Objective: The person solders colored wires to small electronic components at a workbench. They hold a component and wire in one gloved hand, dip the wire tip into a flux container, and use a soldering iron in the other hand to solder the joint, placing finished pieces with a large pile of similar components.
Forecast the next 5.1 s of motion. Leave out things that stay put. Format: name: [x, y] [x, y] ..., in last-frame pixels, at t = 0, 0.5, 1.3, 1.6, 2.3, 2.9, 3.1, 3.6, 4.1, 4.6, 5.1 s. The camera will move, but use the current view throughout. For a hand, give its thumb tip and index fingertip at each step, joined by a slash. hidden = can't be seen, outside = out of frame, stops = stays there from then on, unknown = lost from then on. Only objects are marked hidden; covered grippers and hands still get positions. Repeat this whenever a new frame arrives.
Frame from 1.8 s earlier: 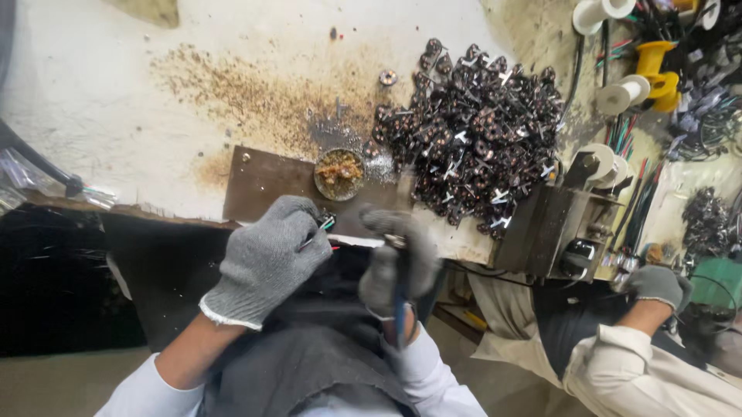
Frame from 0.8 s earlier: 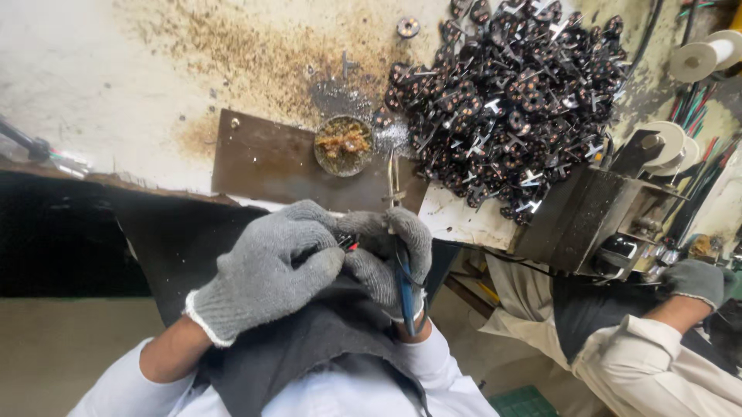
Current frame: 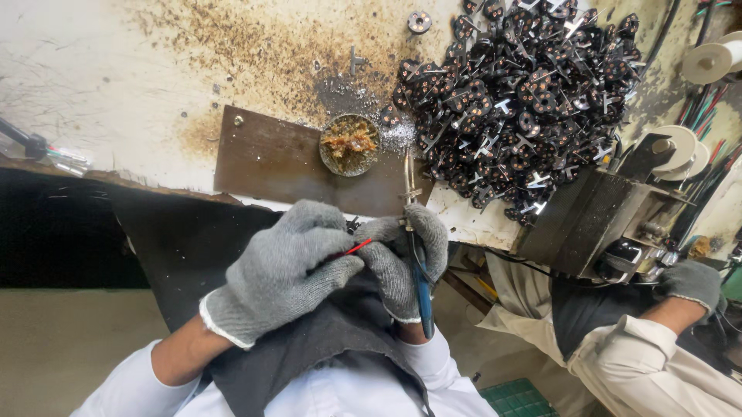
blue-handled soldering iron: [417, 253] [412, 205] [361, 237] [367, 233] [405, 236] [399, 266] [396, 272] [414, 267] [412, 279] [416, 280] [419, 282]
black cable with red, green and white wires: [351, 249] [305, 159] [330, 193] [321, 198] [325, 202] [329, 205] [331, 210] [328, 212] [329, 209] stops
small round black component: [352, 226] [333, 164] [332, 181] [332, 186] [336, 186] [337, 189] stops
left hand: [354, 266]/[348, 243] [327, 159]/[311, 157] [326, 201]/[326, 193] [329, 203]/[320, 190] [335, 208]/[319, 206] [341, 214]/[324, 207] [346, 221]/[328, 213] [336, 213]/[320, 212] [340, 219]/[326, 209] [341, 214]/[329, 200] [337, 217]/[328, 208]
right hand: [364, 241]/[409, 202] [378, 195]/[409, 182] [351, 210]/[356, 204] [337, 209]/[353, 216] [380, 238]/[401, 215] [374, 255]/[379, 241] [375, 251]/[380, 239] [368, 263]/[370, 240] [382, 272]/[385, 250] [388, 291]/[389, 274] [394, 273]/[391, 260]

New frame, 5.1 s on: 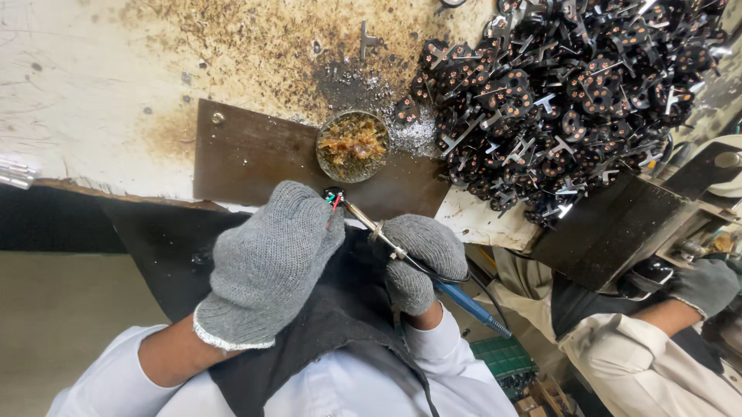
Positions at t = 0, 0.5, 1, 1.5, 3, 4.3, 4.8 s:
blue-handled soldering iron: [420, 266] [425, 264] [458, 267] [434, 228] [404, 232] [403, 260] [430, 247]
black cable with red, green and white wires: [332, 212] [331, 212] [336, 204] [330, 209] [286, 216] hidden hidden
small round black component: [334, 196] [334, 195] [336, 196] hidden [296, 195] hidden hidden
small round black component: hidden hidden hidden [411, 141] hidden [355, 203] [355, 203]
left hand: [336, 223]/[325, 213] [337, 222]/[326, 210] [338, 217]/[322, 217] [337, 212]/[318, 213] [307, 214]/[285, 211] [140, 21]/outside [94, 50]/outside
right hand: [395, 257]/[393, 242] [390, 263]/[390, 246] [435, 238]/[450, 215] [405, 184]/[431, 151] [392, 206]/[397, 196] [364, 241]/[388, 230] [407, 221]/[420, 216]

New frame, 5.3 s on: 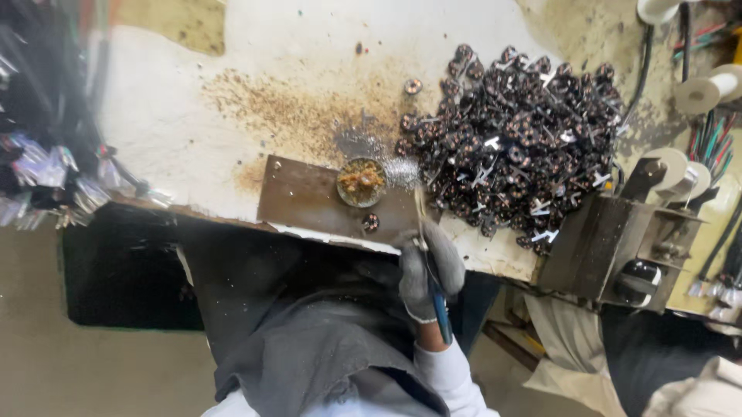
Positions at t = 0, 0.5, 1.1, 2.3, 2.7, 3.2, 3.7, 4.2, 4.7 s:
blue-handled soldering iron: [431, 266] [475, 282] [416, 280] [422, 274] [420, 274] [414, 253] [396, 270] [422, 291] [416, 305]
black cable with red, green and white wires: hidden [388, 287] [357, 268] [363, 287] [361, 269] [321, 210] [320, 240] [347, 245] [346, 248]
left hand: [220, 143]/[221, 124] [327, 296]/[331, 281] [350, 276]/[356, 255] [360, 305]/[357, 305] [359, 271]/[357, 258] [337, 201]/[326, 200] [337, 232]/[330, 223] [355, 247]/[345, 235] [356, 247]/[344, 240]
right hand: [416, 247]/[437, 224] [426, 273]/[459, 257] [387, 274]/[420, 249] [375, 284]/[415, 236] [381, 268]/[419, 231] [386, 238]/[394, 225] [389, 248]/[405, 232] [391, 284]/[395, 266] [389, 303]/[398, 280]

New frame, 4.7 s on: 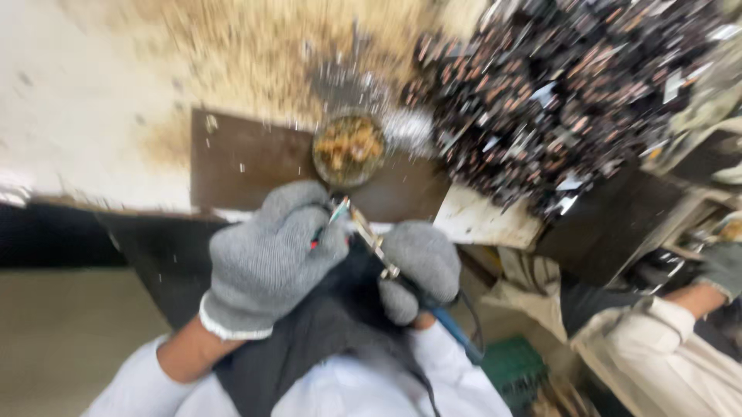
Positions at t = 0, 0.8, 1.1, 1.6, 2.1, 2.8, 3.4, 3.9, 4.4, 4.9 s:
blue-handled soldering iron: [412, 287] [429, 274] [414, 283] [406, 285] [426, 261] [449, 266] [397, 253] [437, 268] [409, 267] [411, 257]
black cable with red, green and white wires: [327, 226] [327, 224] [328, 225] [328, 226] [327, 222] [327, 219] [325, 221] [323, 222] [339, 249] [348, 250]
small round black component: [340, 203] [340, 203] [340, 203] [340, 203] [340, 203] [338, 201] [339, 207] [335, 207] [344, 228] [347, 236]
left hand: [339, 223]/[324, 217] [337, 221]/[323, 214] [337, 220]/[326, 213] [340, 226]/[325, 217] [338, 220]/[325, 213] [334, 217]/[320, 220] [333, 222]/[321, 213] [324, 243]/[318, 219] [333, 265]/[329, 249] [344, 273]/[340, 262]
right hand: [380, 285]/[390, 254] [401, 265]/[410, 241] [389, 261]/[395, 247] [380, 273]/[386, 245] [388, 268]/[387, 244] [388, 253]/[400, 228] [370, 246]/[384, 224] [411, 254]/[429, 247] [361, 284]/[419, 242] [373, 241]/[422, 206]

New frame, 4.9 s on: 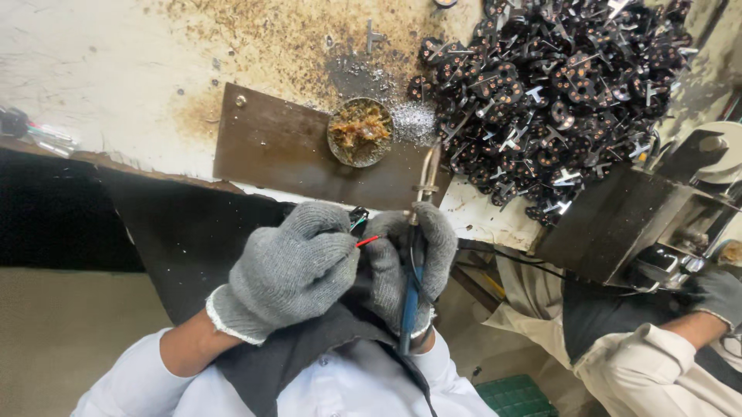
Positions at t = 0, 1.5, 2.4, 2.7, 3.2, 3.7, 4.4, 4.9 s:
blue-handled soldering iron: [416, 249] [369, 231] [374, 246] [377, 241] [416, 254] [394, 288] [403, 288] [425, 282]
black cable with red, green and white wires: [357, 237] [334, 195] [331, 202] [330, 202] [333, 200] [337, 207] stops
small round black component: [358, 218] [348, 202] [340, 203] stops
left hand: [353, 256]/[350, 245] [332, 199]/[327, 195] [327, 204]/[321, 199] [332, 208]/[322, 206] [336, 214]/[321, 210] [344, 226]/[324, 224] [344, 224]/[326, 218] [342, 224]/[322, 223]
right hand: [380, 234]/[428, 200] [344, 209]/[364, 192] [355, 207]/[361, 203] [349, 211]/[359, 210] [387, 245]/[418, 217] [367, 288]/[379, 263] [367, 281]/[374, 258] [390, 262]/[394, 245]

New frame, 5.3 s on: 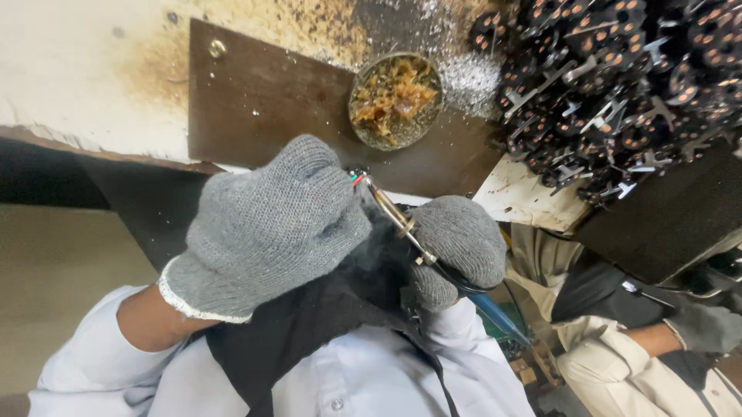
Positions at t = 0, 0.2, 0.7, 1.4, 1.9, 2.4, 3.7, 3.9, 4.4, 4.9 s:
blue-handled soldering iron: [444, 270] [442, 272] [440, 269] [514, 258] [507, 247] [437, 203] [405, 183] [400, 181] [421, 196] [429, 209]
left hand: [360, 204]/[342, 195] [361, 205]/[345, 194] [354, 202]/[338, 195] [358, 199]/[337, 197] [356, 188]/[337, 187] [351, 186]/[333, 181] unknown
right hand: [411, 243]/[417, 223] [413, 243]/[421, 221] [424, 241]/[438, 215] [477, 241]/[519, 211] [533, 166]/[598, 147] [446, 147]/[469, 134] [395, 172]/[407, 161] [371, 188]/[381, 178] [401, 170]/[410, 156] [386, 179]/[417, 164]

